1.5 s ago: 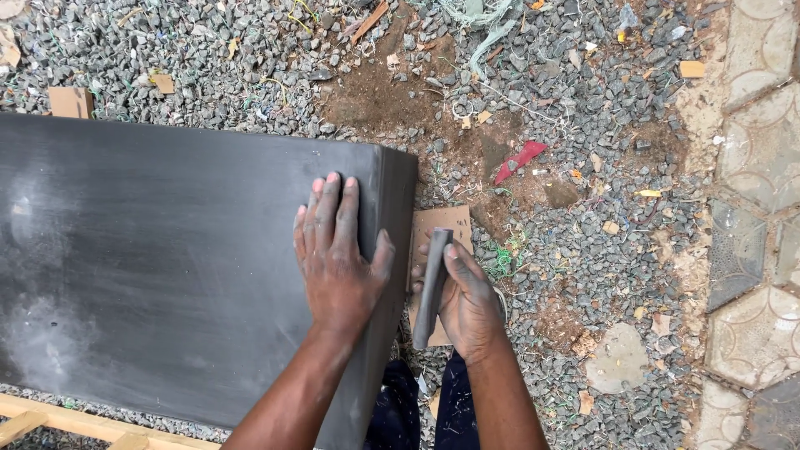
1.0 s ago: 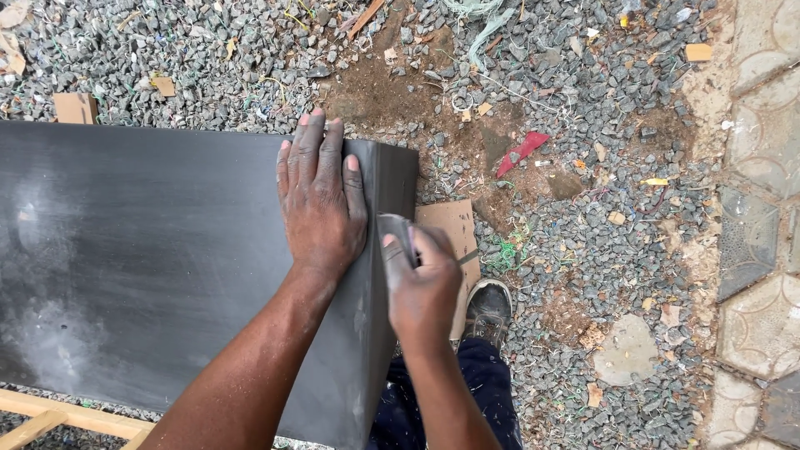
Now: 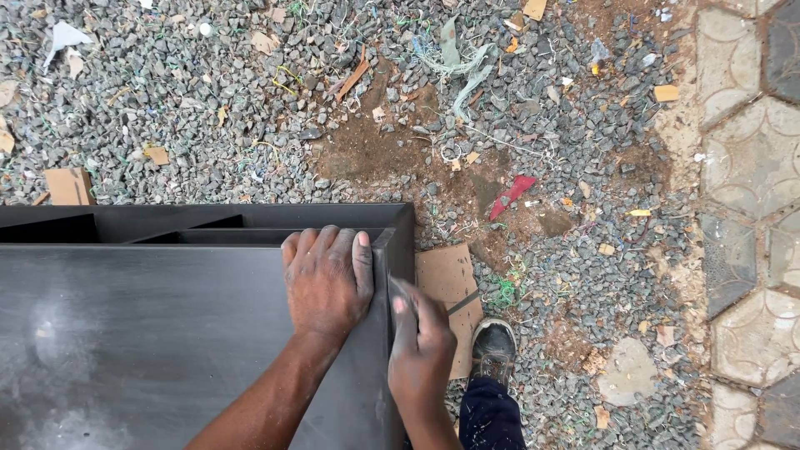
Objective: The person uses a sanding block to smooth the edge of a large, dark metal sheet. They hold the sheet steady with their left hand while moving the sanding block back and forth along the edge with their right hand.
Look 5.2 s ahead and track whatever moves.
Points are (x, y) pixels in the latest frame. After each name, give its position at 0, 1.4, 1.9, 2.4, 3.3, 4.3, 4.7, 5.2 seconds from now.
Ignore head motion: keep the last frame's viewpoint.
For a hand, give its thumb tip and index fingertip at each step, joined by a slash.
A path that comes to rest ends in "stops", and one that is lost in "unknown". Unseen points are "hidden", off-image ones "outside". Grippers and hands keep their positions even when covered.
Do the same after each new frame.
folded gray sandpaper: (399, 295) (383, 252) (396, 230) (419, 337) (370, 324) (375, 369) (367, 447) (371, 408)
left hand: (362, 236)/(355, 256) (362, 235)/(357, 257) (364, 235)/(353, 261) (393, 292)/(350, 238) (314, 356)/(301, 319) (315, 348)/(304, 315) (309, 350)/(304, 317) (313, 355)/(299, 320)
right hand: (404, 303)/(395, 282) (377, 264)/(386, 228) (395, 232)/(393, 199) (421, 302)/(418, 292) (345, 328)/(396, 286) (366, 378)/(398, 332) outside/(390, 406) (338, 413)/(386, 366)

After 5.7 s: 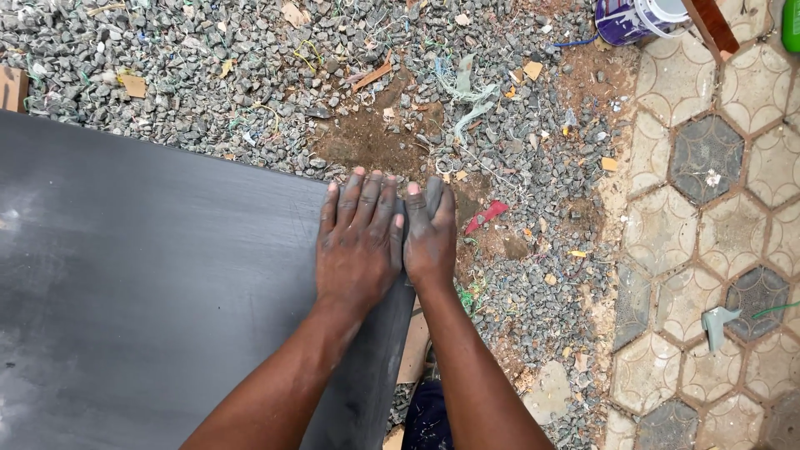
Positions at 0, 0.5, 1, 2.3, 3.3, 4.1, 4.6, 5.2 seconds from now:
folded gray sandpaper: (432, 196) (436, 195) (444, 182) (433, 186) (419, 199) (403, 176) (405, 177) (395, 165)
left hand: (403, 218)/(393, 182) (408, 204)/(403, 189) (413, 192)/(396, 184) (357, 152)/(291, 153) (354, 160)/(293, 159) (352, 167)/(298, 149) (345, 160)/(300, 153) (347, 159)/(305, 152)
right hand: (416, 184)/(430, 182) (420, 178)/(429, 182) (436, 175)/(419, 177) (454, 191)/(433, 192) (395, 173)/(410, 186) (408, 164)/(427, 151) (402, 168)/(415, 160) (404, 152)/(402, 148)

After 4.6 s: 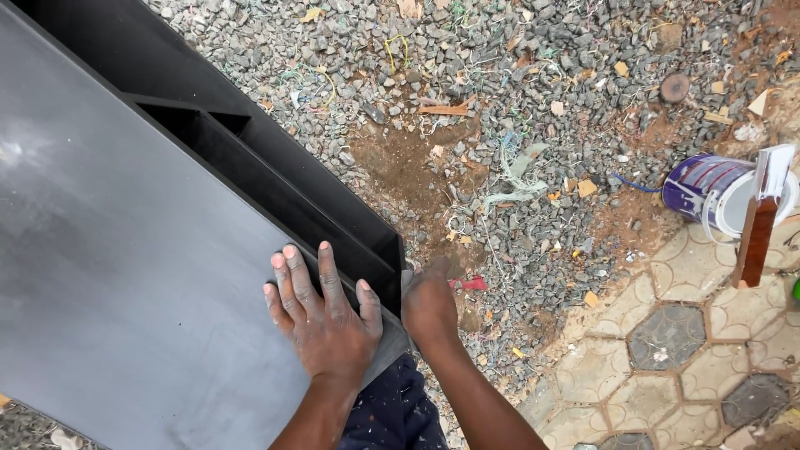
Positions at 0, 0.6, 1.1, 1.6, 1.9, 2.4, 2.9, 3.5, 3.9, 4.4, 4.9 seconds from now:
folded gray sandpaper: (406, 283) (404, 270) (402, 262) (404, 275) (406, 274) (416, 314) (420, 324) (419, 339) (420, 333) (420, 333) (434, 335)
left hand: (359, 279)/(323, 246) (361, 281)/(328, 248) (359, 282)/(339, 250) (388, 295)/(382, 273) (385, 289)/(376, 270) (395, 283)/(375, 308) (397, 261)/(379, 294) (393, 259)/(378, 288) (396, 257)/(381, 288) (396, 256)/(382, 288) (405, 257)/(387, 270)
right hand: (409, 273)/(424, 272) (418, 265)/(419, 256) (414, 259)/(416, 254) (408, 268)/(416, 263) (411, 273)/(421, 271) (409, 281)/(414, 281) (430, 328)/(414, 318) (431, 350)/(412, 337) (433, 339)/(415, 330) (429, 341)/(418, 325) (424, 308)/(425, 292)

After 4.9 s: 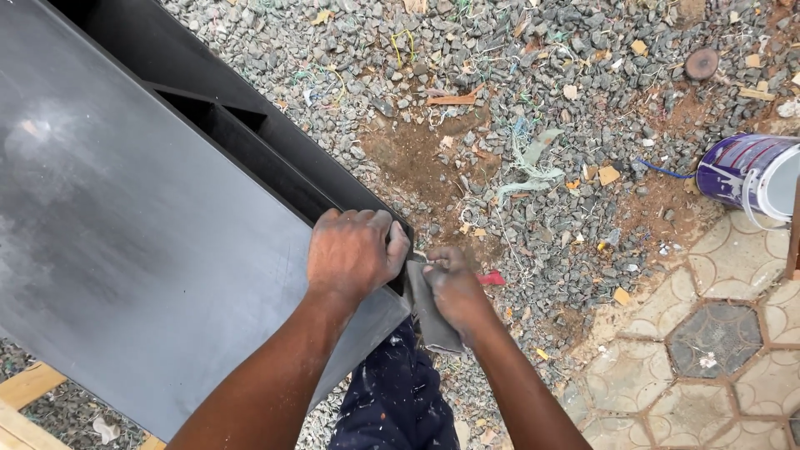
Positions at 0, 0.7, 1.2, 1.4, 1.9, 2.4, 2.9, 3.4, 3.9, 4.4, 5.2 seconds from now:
folded gray sandpaper: (429, 307) hidden hidden hidden (423, 297) (418, 316) (415, 315) (414, 322) (413, 320) (411, 318) (420, 297)
right hand: (417, 278)/(420, 266) (417, 255)/(417, 239) (407, 246)/(418, 232) (407, 258)/(416, 230) (411, 259)/(404, 255) (406, 258)/(414, 262) (409, 258)/(420, 254) (391, 264)/(415, 257) (391, 249)/(411, 250) (397, 255)/(417, 247) (416, 238)/(419, 238)

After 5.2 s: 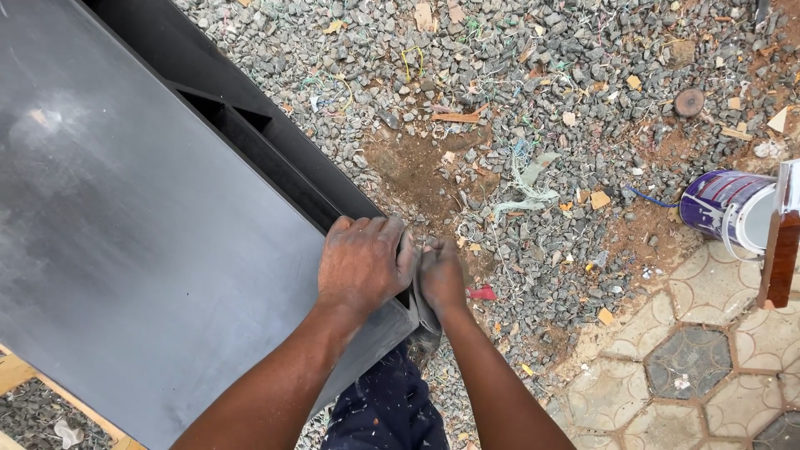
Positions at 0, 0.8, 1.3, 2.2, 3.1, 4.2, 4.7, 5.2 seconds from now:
folded gray sandpaper: (424, 312) (423, 319) (420, 329) (422, 325) (426, 310) (391, 277) (398, 293) (412, 300)
left hand: (408, 236)/(391, 251) (428, 300)/(399, 326) (422, 287)/(396, 311) (368, 267)/(342, 232) stops
right hand: (423, 254)/(425, 253) (427, 328)/(421, 303) (437, 335)/(419, 314) (431, 326)/(416, 305) (428, 311)/(421, 301) (385, 287)/(387, 284) (407, 295)/(397, 294) (420, 304)/(412, 302)

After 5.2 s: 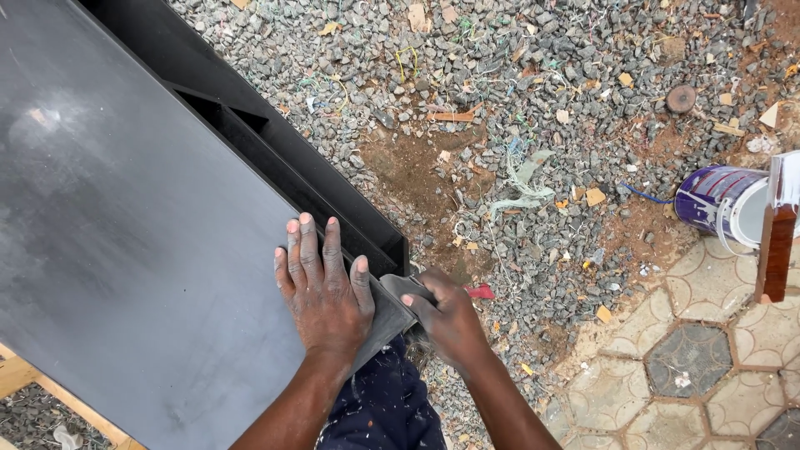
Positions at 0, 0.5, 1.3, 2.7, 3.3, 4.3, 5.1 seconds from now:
folded gray sandpaper: (405, 292) (447, 311) (424, 325) (424, 318) (421, 309) (423, 308) (426, 314)
left hand: (363, 257)/(334, 224) (363, 256)/(338, 223) (365, 265)/(352, 236) (365, 268)/(354, 243) stops
right hand: (413, 296)/(406, 295) (445, 301)/(446, 286) (410, 309)/(414, 307) (413, 298)/(416, 298) (409, 295)/(438, 286) (407, 304)/(412, 304) (420, 298)/(421, 296)

